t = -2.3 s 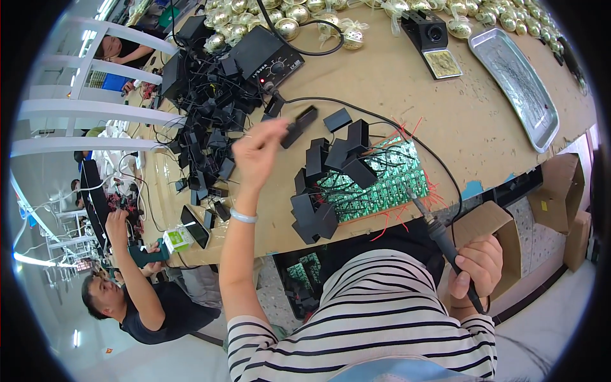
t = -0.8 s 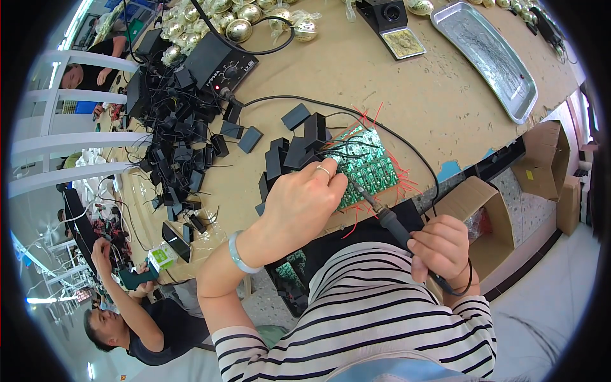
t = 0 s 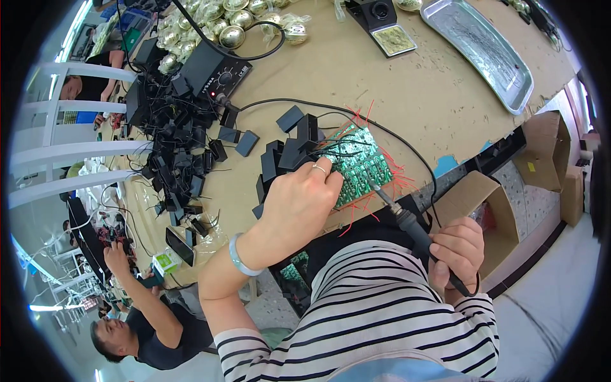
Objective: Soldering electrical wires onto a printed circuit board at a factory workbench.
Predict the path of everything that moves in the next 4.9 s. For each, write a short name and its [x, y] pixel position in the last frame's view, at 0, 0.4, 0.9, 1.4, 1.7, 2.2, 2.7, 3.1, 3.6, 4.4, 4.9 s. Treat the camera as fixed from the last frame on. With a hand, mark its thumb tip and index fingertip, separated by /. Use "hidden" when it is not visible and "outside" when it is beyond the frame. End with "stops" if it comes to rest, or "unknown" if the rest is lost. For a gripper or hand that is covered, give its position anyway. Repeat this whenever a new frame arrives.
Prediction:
soldering iron: [415, 232] [394, 226] [388, 230] [390, 229] [442, 225] [437, 229] [419, 230] [414, 238] [406, 238] [432, 237] [436, 227]
left hand: [321, 194]/[324, 189] [328, 192]/[325, 187] [322, 193]/[323, 189] [323, 193]/[324, 188] [323, 192]/[325, 188] [319, 205]/[330, 187] [323, 209]/[337, 191] [335, 199]/[342, 192] [338, 200]/[342, 194] [338, 203]/[343, 194] [277, 170]/[278, 157]
right hand: [432, 261]/[434, 243] [406, 252]/[410, 236] [401, 261]/[404, 253] [405, 263]/[412, 252] [453, 268]/[456, 242] [458, 259]/[455, 242] [441, 255]/[439, 240] [438, 254]/[436, 245] [428, 252]/[424, 244] [458, 267]/[454, 250] [461, 257]/[459, 243]

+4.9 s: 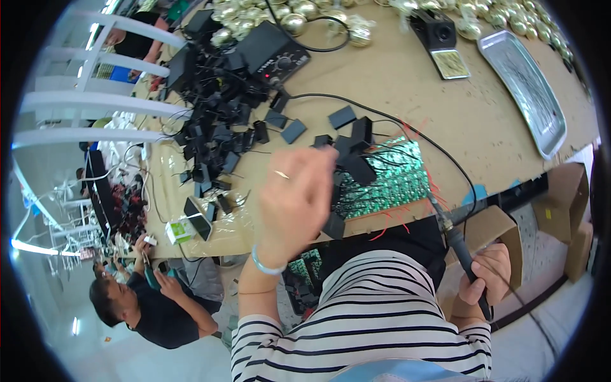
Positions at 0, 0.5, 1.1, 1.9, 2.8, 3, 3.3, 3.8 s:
soldering iron: [459, 248] [446, 246] [448, 247] [435, 240] [453, 246] [453, 247] [455, 249] [450, 253]
left hand: [321, 165]/[325, 152] [276, 121]/[265, 133] [346, 187]/[359, 170] [371, 198]/[377, 180] [371, 195]/[373, 181] [369, 194]/[372, 180] [361, 209]/[373, 185] [351, 203]/[368, 189]
right hand: [478, 281]/[477, 267] [467, 272]/[465, 260] [464, 267]/[464, 255] [449, 255]/[449, 248] [460, 284]/[465, 261] [464, 280]/[467, 262] stops

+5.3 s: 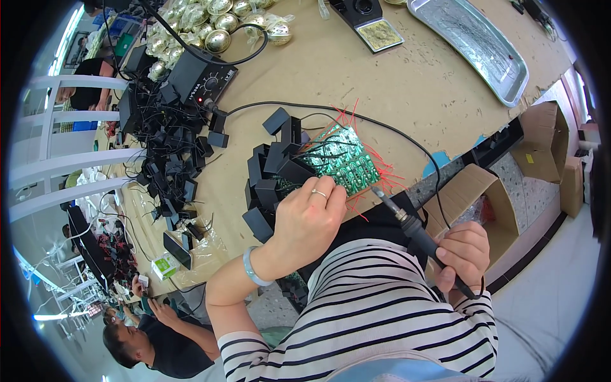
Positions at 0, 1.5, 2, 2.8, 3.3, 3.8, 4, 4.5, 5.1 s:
soldering iron: [421, 239] [394, 245] [426, 241] [430, 227] [425, 222] [422, 226] [421, 227] [408, 220] [395, 224]
small black box with wires: [218, 139] [218, 139] [218, 139] [218, 139] [219, 147] [230, 182] [225, 168] [238, 165] [236, 166]
small black box with wires: [218, 121] [218, 121] [218, 121] [218, 121] [217, 125] [247, 153] [244, 152] [248, 149] [248, 149]
left hand: [336, 201]/[339, 192] [339, 198]/[337, 197] [339, 197]/[337, 200] [215, 139]/[205, 139] [198, 123]/[198, 120] [213, 148]/[219, 142] [308, 191]/[312, 191] [334, 172]/[332, 170] [338, 171]/[331, 171]
right hand: [438, 270]/[436, 253] [408, 273]/[410, 261] [441, 281]/[444, 257] [453, 258]/[449, 242] [449, 253]/[445, 237] [446, 252]/[441, 237] [446, 250]/[442, 236] [430, 236]/[426, 226] [410, 251]/[413, 240]

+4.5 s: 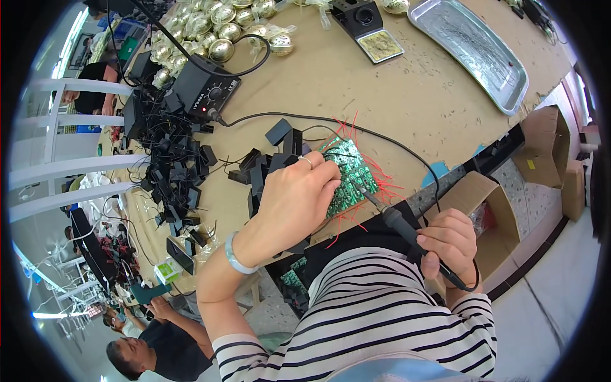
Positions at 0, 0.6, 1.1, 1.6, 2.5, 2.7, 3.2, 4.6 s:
soldering iron: [405, 230] [392, 234] [417, 235] [420, 239] [404, 246] [406, 249] [423, 244] [416, 236]
left hand: [333, 184]/[331, 181] [337, 183]/[331, 182] [336, 182]/[331, 181] [334, 205]/[340, 191] [344, 200]/[342, 198] [345, 201]/[342, 199] [343, 200]/[341, 199] [319, 193]/[329, 182]
right hand: [427, 246]/[422, 237] [406, 261]/[410, 250] [440, 263]/[437, 248] [441, 266]/[438, 252] [414, 281]/[420, 257] [415, 292]/[422, 263] [442, 272]/[441, 256] [436, 256]/[433, 244]

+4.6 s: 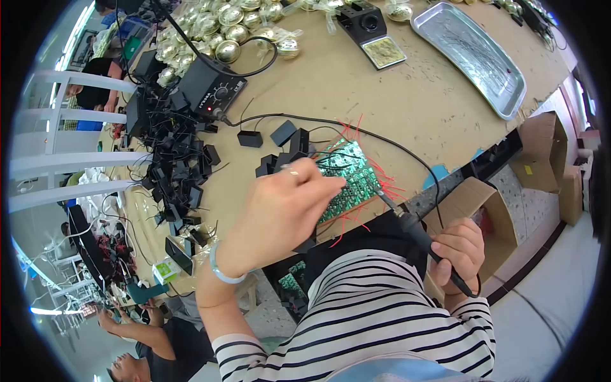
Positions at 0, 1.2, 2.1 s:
left hand: [327, 191]/[338, 181] [347, 177]/[343, 176] [343, 178]/[345, 173]
right hand: [439, 254]/[435, 243] [427, 263]/[427, 246] [442, 262]/[441, 250]

